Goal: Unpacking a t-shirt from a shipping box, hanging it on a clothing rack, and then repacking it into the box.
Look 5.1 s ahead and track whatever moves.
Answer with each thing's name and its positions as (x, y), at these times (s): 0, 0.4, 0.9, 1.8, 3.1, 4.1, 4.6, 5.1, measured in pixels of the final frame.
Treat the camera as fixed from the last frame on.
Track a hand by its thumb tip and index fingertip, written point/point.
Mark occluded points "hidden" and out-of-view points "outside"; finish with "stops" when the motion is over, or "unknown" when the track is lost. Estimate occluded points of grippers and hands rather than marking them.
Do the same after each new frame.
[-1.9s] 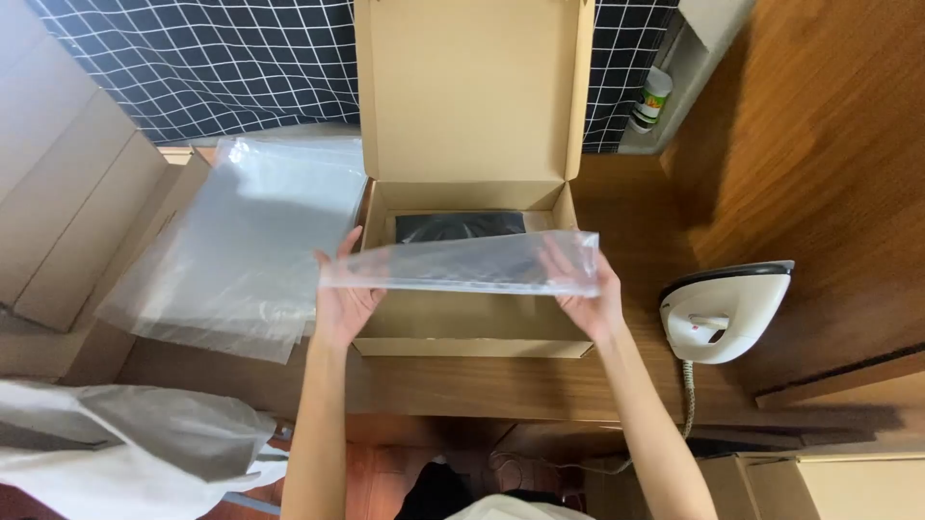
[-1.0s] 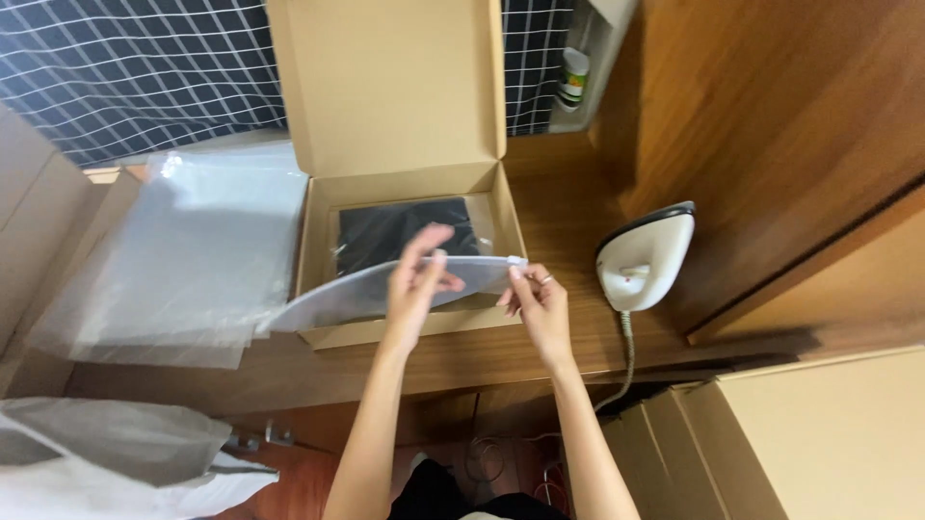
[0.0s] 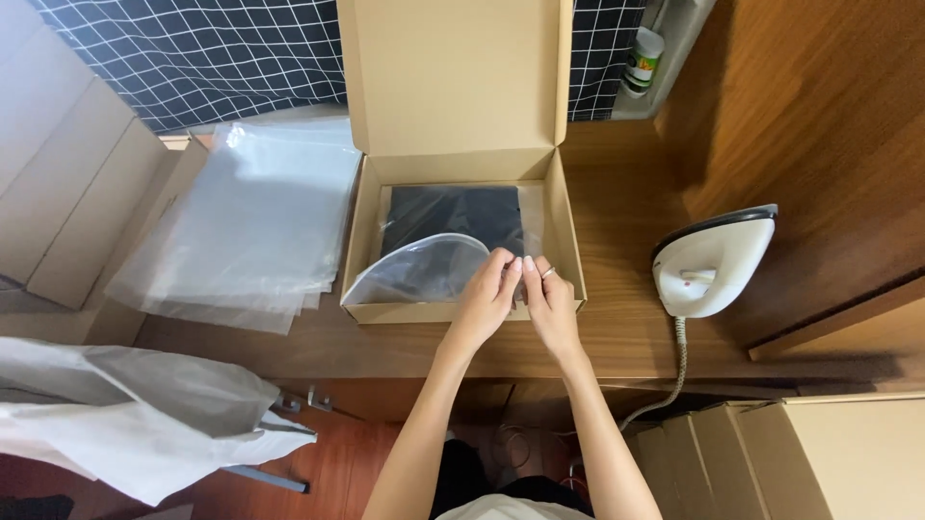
clear plastic zip bag: (441, 253) (446, 257) (456, 254) (471, 252) (467, 253) (465, 240) (467, 255) (486, 265)
black t-shirt: (452, 228) (452, 228) (452, 228) (452, 228) (452, 228) (458, 223) (442, 219) (442, 212)
left hand: (520, 264)/(518, 269) (482, 260)/(480, 267) (328, 257)/(330, 259) (443, 243)/(452, 247) (464, 262)/(456, 265) (404, 188)/(411, 191) (388, 169)/(401, 172) (401, 177)/(383, 184)
right hand: (526, 262)/(518, 290) (566, 258)/(553, 283) (597, 243)/(577, 262) (564, 253)/(592, 236) (488, 267)/(495, 268) (430, 242)/(455, 224) (417, 219)/(445, 206) (464, 205)/(477, 183)

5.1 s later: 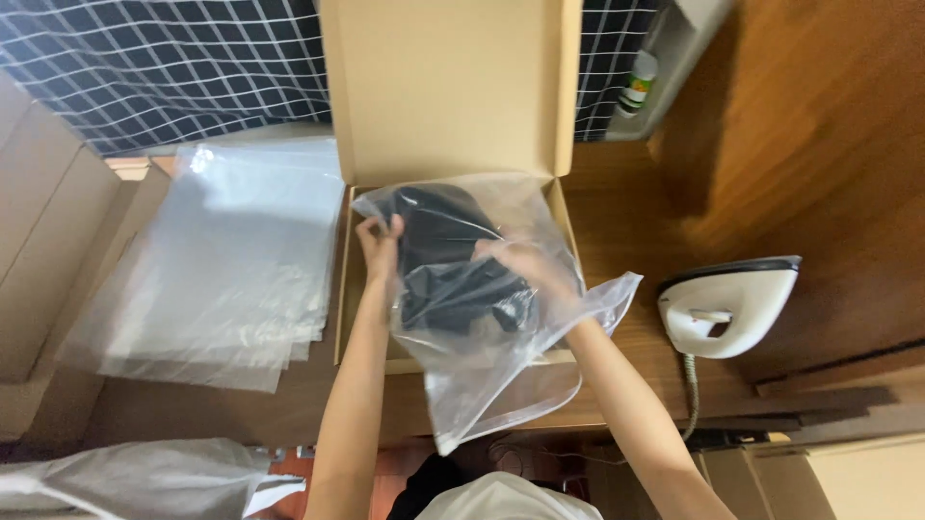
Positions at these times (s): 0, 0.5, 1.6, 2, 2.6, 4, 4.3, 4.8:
clear plastic zip bag: (484, 296) (453, 247) (476, 248) stops
black t-shirt: (451, 263) (648, 329) (527, 475) outside outside hidden hidden hidden
left hand: (396, 213)/(375, 217) (347, 215)/(338, 212) (471, 451)/(467, 406) outside outside unknown
right hand: (476, 257)/(485, 227) (704, 340)/(673, 282) (654, 455)/(598, 418) outside outside unknown

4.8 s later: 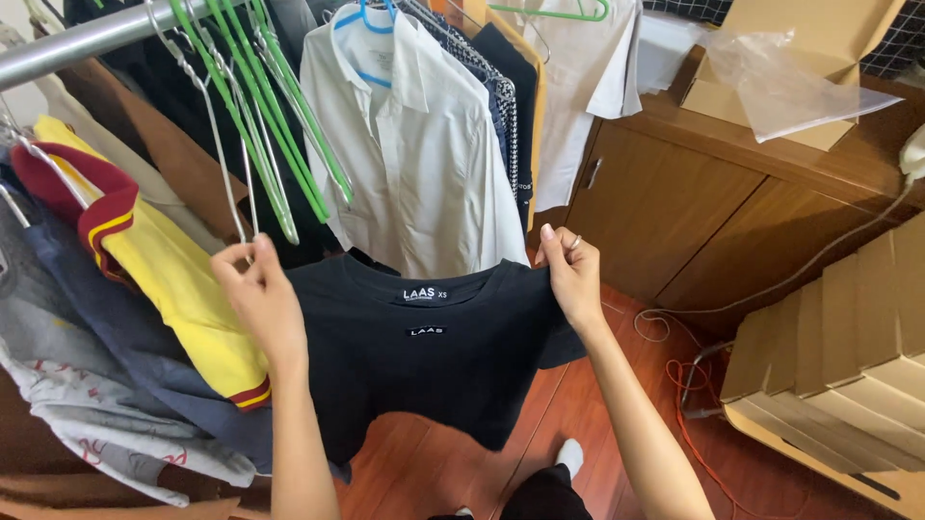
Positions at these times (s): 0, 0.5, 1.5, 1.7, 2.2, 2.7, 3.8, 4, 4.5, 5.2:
black t-shirt: (419, 354) (405, 359) (403, 346) (393, 349) (370, 351) (370, 342) (468, 389) (516, 391) (554, 394) (507, 361)
green plastic hanger: (249, 127) (249, 127) (231, 136) (222, 135) (224, 125) (225, 105) (386, 232) (418, 235) (553, 212) (676, 232)
left hand: (262, 233)/(253, 250) (257, 227)/(258, 234) (253, 228)/(235, 228) (242, 228)/(229, 223) (230, 209)/(224, 226) (232, 187)/(236, 215) (484, 263)/(476, 264) (552, 289)/(541, 283) (585, 306)/(597, 281) (465, 284)/(443, 292)
right hand: (546, 225)/(537, 260) (527, 227)/(525, 260) (510, 223)/(509, 256) (498, 228)/(498, 259) (473, 216)/(472, 248) (457, 231)/(456, 264) (481, 230)/(445, 227) (533, 208)/(504, 236) (598, 264)/(597, 276) (671, 280)/(651, 310)

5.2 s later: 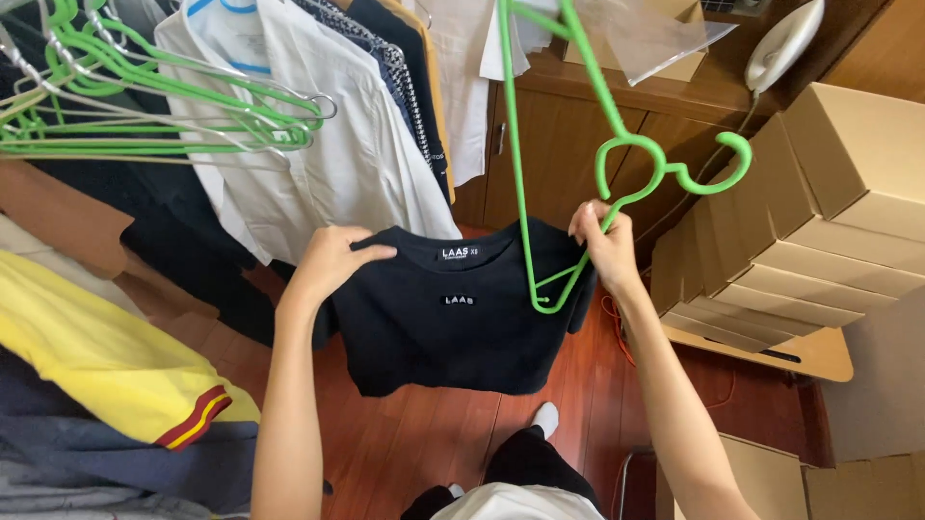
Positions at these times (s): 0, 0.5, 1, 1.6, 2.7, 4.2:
black t-shirt: (455, 311) (416, 321) (440, 339) (460, 322) (498, 328) (483, 326)
green plastic hanger: (578, 159) (526, 234) (527, 171) (462, 237) (522, 238) (523, 240)
left hand: (398, 247)/(378, 262) (419, 230)/(421, 233) (440, 235)/(444, 245) (419, 194)/(417, 189) (428, 275)/(443, 259) (400, 217)/(396, 223)
right hand: (582, 199)/(571, 231) (576, 210)/(537, 222) (582, 188)/(532, 215) (530, 222)/(499, 260) (561, 192)/(549, 227) (549, 216)/(568, 253)

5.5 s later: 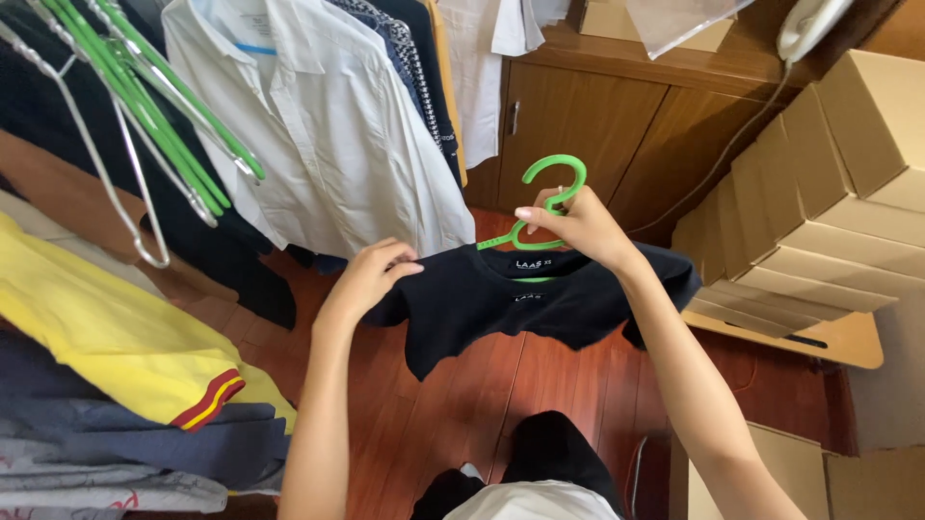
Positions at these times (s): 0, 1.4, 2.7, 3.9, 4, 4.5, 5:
black t-shirt: (520, 299) (349, 394) (265, 305) (172, 325) (172, 325) (172, 325) hidden
green plastic hanger: (532, 238) (225, 341) outside outside outside hidden hidden
left hand: (419, 265)/(417, 264) (254, 347)/(260, 336) outside (309, 105)/(293, 103) (320, 104)/(307, 96) (492, 18)/(498, 16) outside
right hand: (517, 213)/(528, 229) (231, 339)/(197, 334) (161, 224)/(117, 207) (314, 125)/(268, 100) (332, 127)/(288, 102) (550, 11)/(538, 4) outside

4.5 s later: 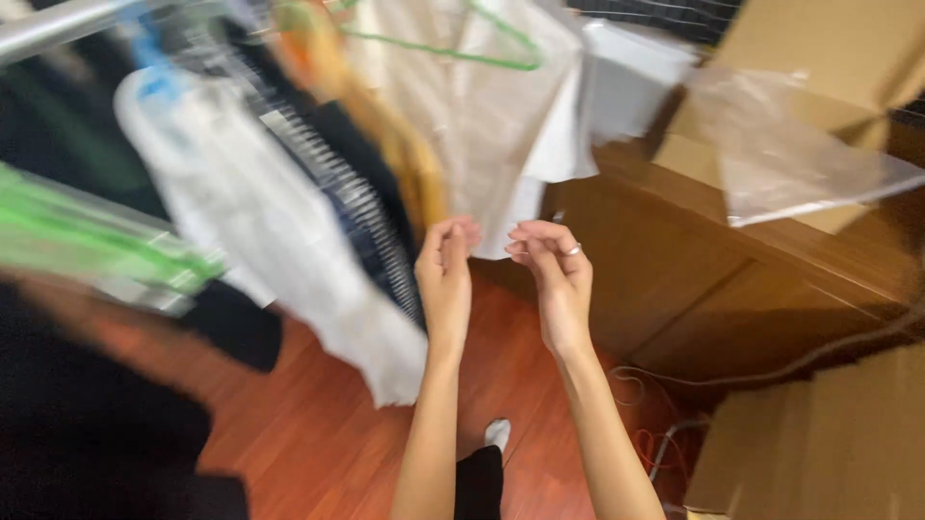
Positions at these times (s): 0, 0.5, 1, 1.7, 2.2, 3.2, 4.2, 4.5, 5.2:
clear plastic zip bag: (788, 152) (788, 152) (809, 129) (789, 144) (792, 131) (793, 132) (785, 146) (775, 141) (780, 165)
left hand: (455, 226)/(468, 220) (697, 146)/(709, 149) (795, 160)/(804, 165) (757, 171)/(770, 161) (804, 151)/(809, 150) (848, 128)/(845, 143) (812, 101)/(816, 108) (813, 125)/(800, 90) (836, 89)/(828, 96)
right hand: (536, 242)/(520, 229) (742, 203)/(734, 193) (840, 203)/(833, 201) (774, 171)/(768, 185) (812, 135)/(797, 160) (864, 133)/(867, 134) (835, 164)/(876, 125) (881, 142)/(876, 146) outside

